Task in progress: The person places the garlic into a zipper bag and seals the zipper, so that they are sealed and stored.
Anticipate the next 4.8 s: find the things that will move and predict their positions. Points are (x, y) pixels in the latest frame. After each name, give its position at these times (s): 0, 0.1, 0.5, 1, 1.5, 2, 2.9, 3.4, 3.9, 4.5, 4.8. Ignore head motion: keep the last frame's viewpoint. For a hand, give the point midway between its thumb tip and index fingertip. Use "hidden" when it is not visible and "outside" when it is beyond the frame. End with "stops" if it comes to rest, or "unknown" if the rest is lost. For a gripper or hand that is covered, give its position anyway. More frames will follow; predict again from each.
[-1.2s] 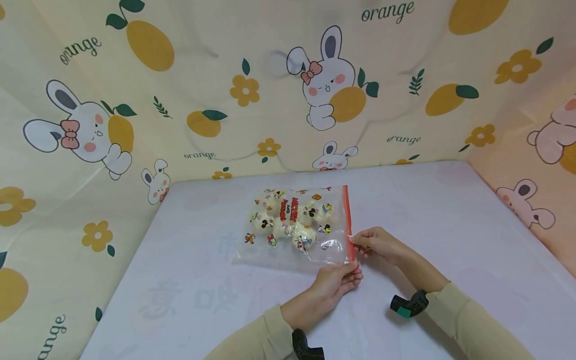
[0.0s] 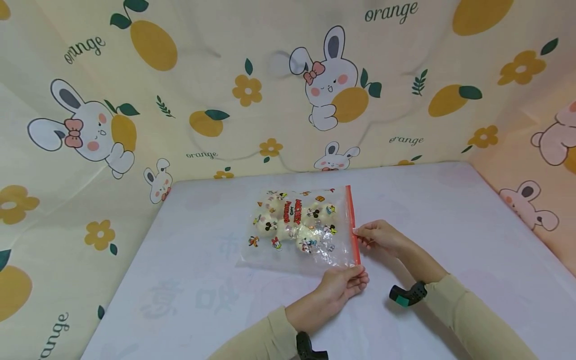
right hand: (357, 236) (358, 236) (359, 234) (360, 228) (359, 224) (358, 218) (359, 215) (359, 213) stops

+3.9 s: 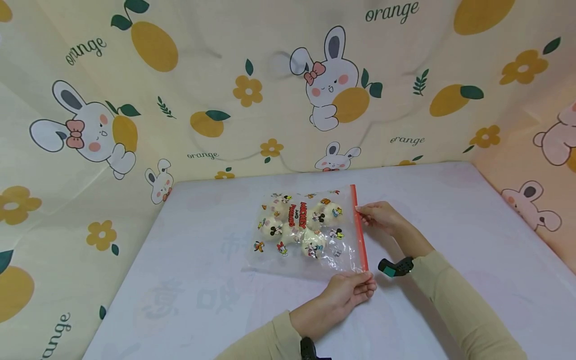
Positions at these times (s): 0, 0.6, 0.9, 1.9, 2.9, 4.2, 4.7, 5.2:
right hand: (359, 212) (359, 211) (360, 209) (360, 207) (360, 206) (360, 201) stops

